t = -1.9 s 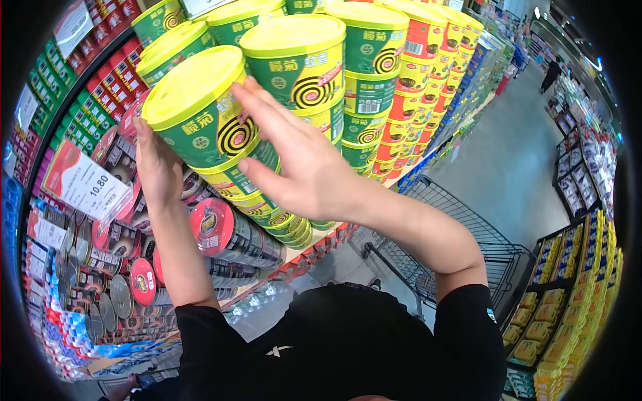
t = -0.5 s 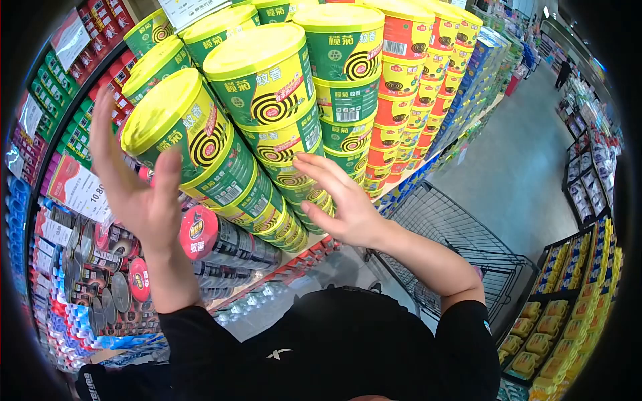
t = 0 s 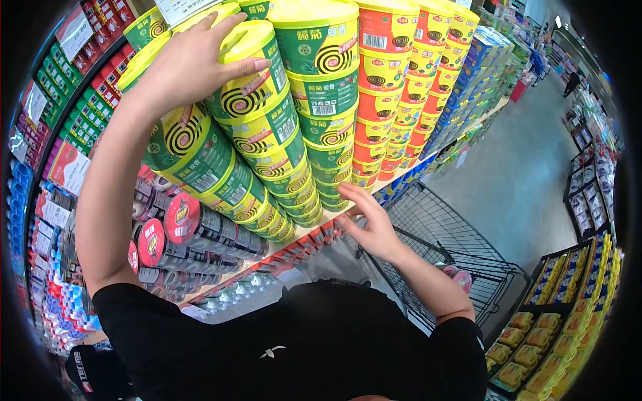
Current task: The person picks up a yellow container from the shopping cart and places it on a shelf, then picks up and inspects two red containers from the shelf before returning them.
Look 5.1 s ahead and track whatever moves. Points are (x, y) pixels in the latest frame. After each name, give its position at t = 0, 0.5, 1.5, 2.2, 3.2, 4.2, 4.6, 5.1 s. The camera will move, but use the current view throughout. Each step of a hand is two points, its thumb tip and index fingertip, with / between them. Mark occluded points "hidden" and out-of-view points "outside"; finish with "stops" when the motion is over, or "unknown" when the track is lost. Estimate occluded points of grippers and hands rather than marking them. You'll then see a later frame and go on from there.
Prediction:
wire shopping cart: (451, 251) (451, 251) (451, 251) (451, 251) (451, 251) (438, 266) (420, 274) (403, 296)
right hand: (343, 219)/(341, 189) (377, 248)/(379, 228) (292, 186)/(309, 142) (247, 148)/(299, 96) (277, 164)/(310, 122) (402, 288)/(408, 293) (389, 298)/(397, 305) (369, 312)/(376, 319)

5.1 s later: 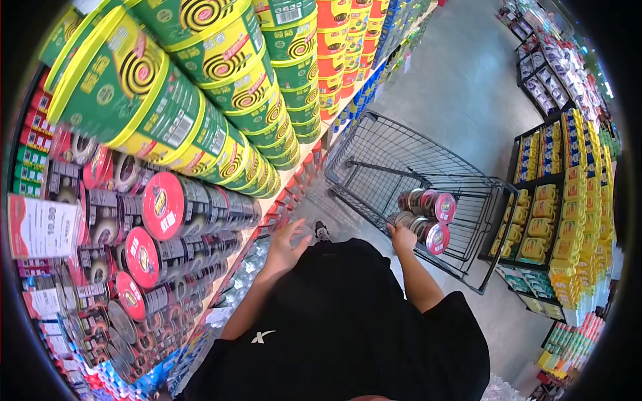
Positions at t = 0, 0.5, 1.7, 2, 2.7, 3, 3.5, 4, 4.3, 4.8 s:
wire shopping cart: (416, 195) (410, 236) (353, 305) (348, 316) (362, 332) (356, 354) (361, 328) (363, 325) stops
red-lidded black mosquito coil tub: (433, 237) (433, 237) (433, 237) (433, 237) (433, 237) (433, 237) (433, 237) (433, 237) (375, 330) (379, 326)
left hand: (310, 239)/(304, 220) (320, 295)/(313, 277) (257, 343)/(254, 324) (262, 345)/(258, 326) (287, 338)/(286, 321) (285, 331)/(283, 313) (283, 320)/(287, 300) (282, 307)/(286, 283) stops
right hand: (388, 225)/(398, 231) (377, 253)/(386, 257) (335, 313)/(346, 315) (329, 323)/(339, 328) (333, 342)/(339, 338) (368, 346)/(377, 344) (361, 360)/(367, 357) (362, 349)/(369, 347) (361, 331)/(392, 329) (368, 326)/(399, 327)

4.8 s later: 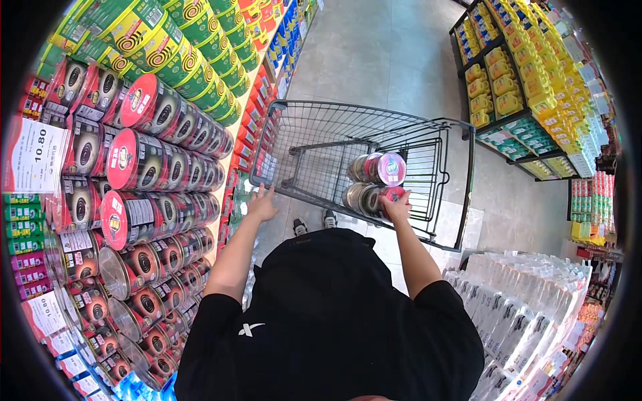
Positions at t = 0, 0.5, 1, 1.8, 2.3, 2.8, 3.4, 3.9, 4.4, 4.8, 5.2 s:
red-lidded black mosquito coil tub: (391, 198) (340, 181) (280, 168) (260, 161) (230, 159) (112, 97) (125, 88) (125, 87) (127, 85) (122, 88) (124, 90)
left hand: (278, 210)/(272, 186) (338, 182)/(326, 167) (245, 158)/(266, 150) (245, 176)/(235, 155) (249, 192)/(197, 152) (115, 103)/(82, 111) (127, 90)/(97, 97) (128, 90)/(99, 94) (128, 89)/(98, 96) (131, 91)/(83, 105) (236, 183)/(206, 168)
right hand: (379, 199)/(412, 190) (334, 208)/(354, 150) (312, 144)/(304, 145) (280, 148)/(279, 141) (249, 138)/(246, 134) (307, 136)/(299, 124) (336, 155)/(329, 146) (338, 161)/(332, 155) (337, 168)/(333, 164) (351, 186)/(356, 180) (377, 173)/(404, 163)

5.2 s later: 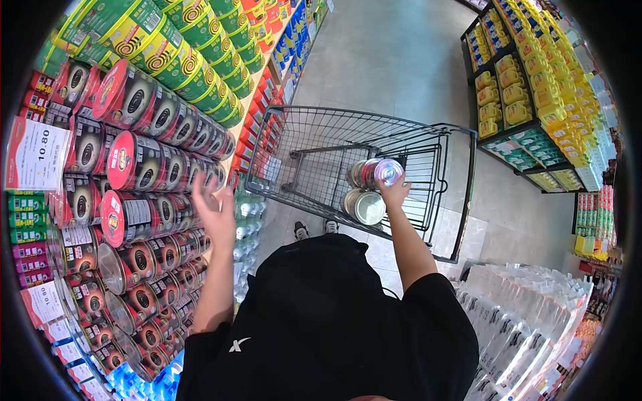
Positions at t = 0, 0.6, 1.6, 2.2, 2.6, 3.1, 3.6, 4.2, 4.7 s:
red-lidded black mosquito coil tub: (386, 173) (385, 169) (284, 215) (238, 182) (217, 213) (112, 209) (92, 165) (98, 160) (97, 158)
left hand: (228, 190)/(200, 174) (241, 222)/(228, 213) (295, 193)/(294, 175) (237, 192)/(226, 176) (251, 245)/(194, 188) (144, 227)/(104, 198) (98, 166)/(75, 170) (103, 172)/(82, 163) (109, 149)/(72, 166)
right hand: (377, 181)/(405, 172) (371, 178)/(399, 157) (320, 229)/(286, 180) (277, 158)/(274, 148) (256, 168)/(252, 167) (237, 171)/(227, 157) (272, 178)/(261, 170) (285, 173)/(273, 169) (285, 181)/(275, 178)

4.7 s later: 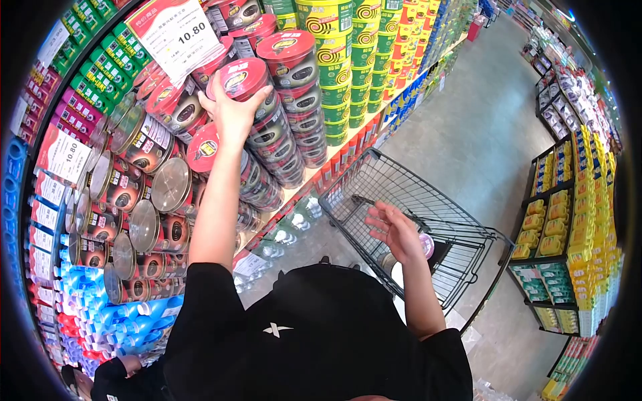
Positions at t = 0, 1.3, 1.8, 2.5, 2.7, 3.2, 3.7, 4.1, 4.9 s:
red-lidded black mosquito coil tub: (424, 246) (424, 246) (424, 246) (424, 241) (424, 238) (422, 227) (389, 226) (353, 203) (301, 197)
left hand: (268, 91)/(217, 74) (255, 123)/(215, 103) (326, 231)/(319, 221) (327, 244)/(318, 240) (325, 246)/(317, 244) (353, 234)/(346, 228) (387, 216)/(385, 206) (339, 202)/(331, 184) (307, 233)/(275, 187)
right hand: (389, 211)/(377, 205) (378, 253)/(387, 246) (379, 266)/(390, 261) (413, 237)/(436, 243) (411, 236)/(436, 242) (426, 228)/(432, 228) (394, 257)/(393, 200) (376, 209)/(378, 197) (348, 211)/(345, 184)

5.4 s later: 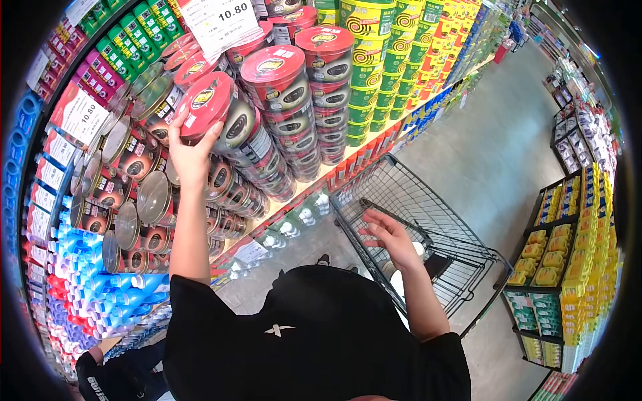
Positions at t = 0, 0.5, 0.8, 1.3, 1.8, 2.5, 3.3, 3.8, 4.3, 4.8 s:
wire shopping cart: (419, 241) (419, 241) (419, 241) (419, 241) (419, 241) (415, 246) (414, 246) (410, 251) (404, 257) (395, 281)
left hand: (219, 123)/(189, 109) (226, 119)/(202, 102) (228, 122)/(203, 104) (228, 124)/(203, 106) (225, 127)/(205, 103) (252, 190)/(230, 172) (233, 119)/(209, 102) (271, 181)/(243, 150) (292, 218)/(282, 190) (292, 270)/(286, 247)
right hand: (373, 224)/(368, 212) (373, 233)/(370, 224) (373, 234)/(369, 225) (372, 234)/(368, 227) (371, 235)/(367, 229) (370, 272)/(381, 274) (374, 268)/(380, 275) (369, 273)/(375, 280) (362, 285)/(370, 291) (349, 307)/(357, 312)

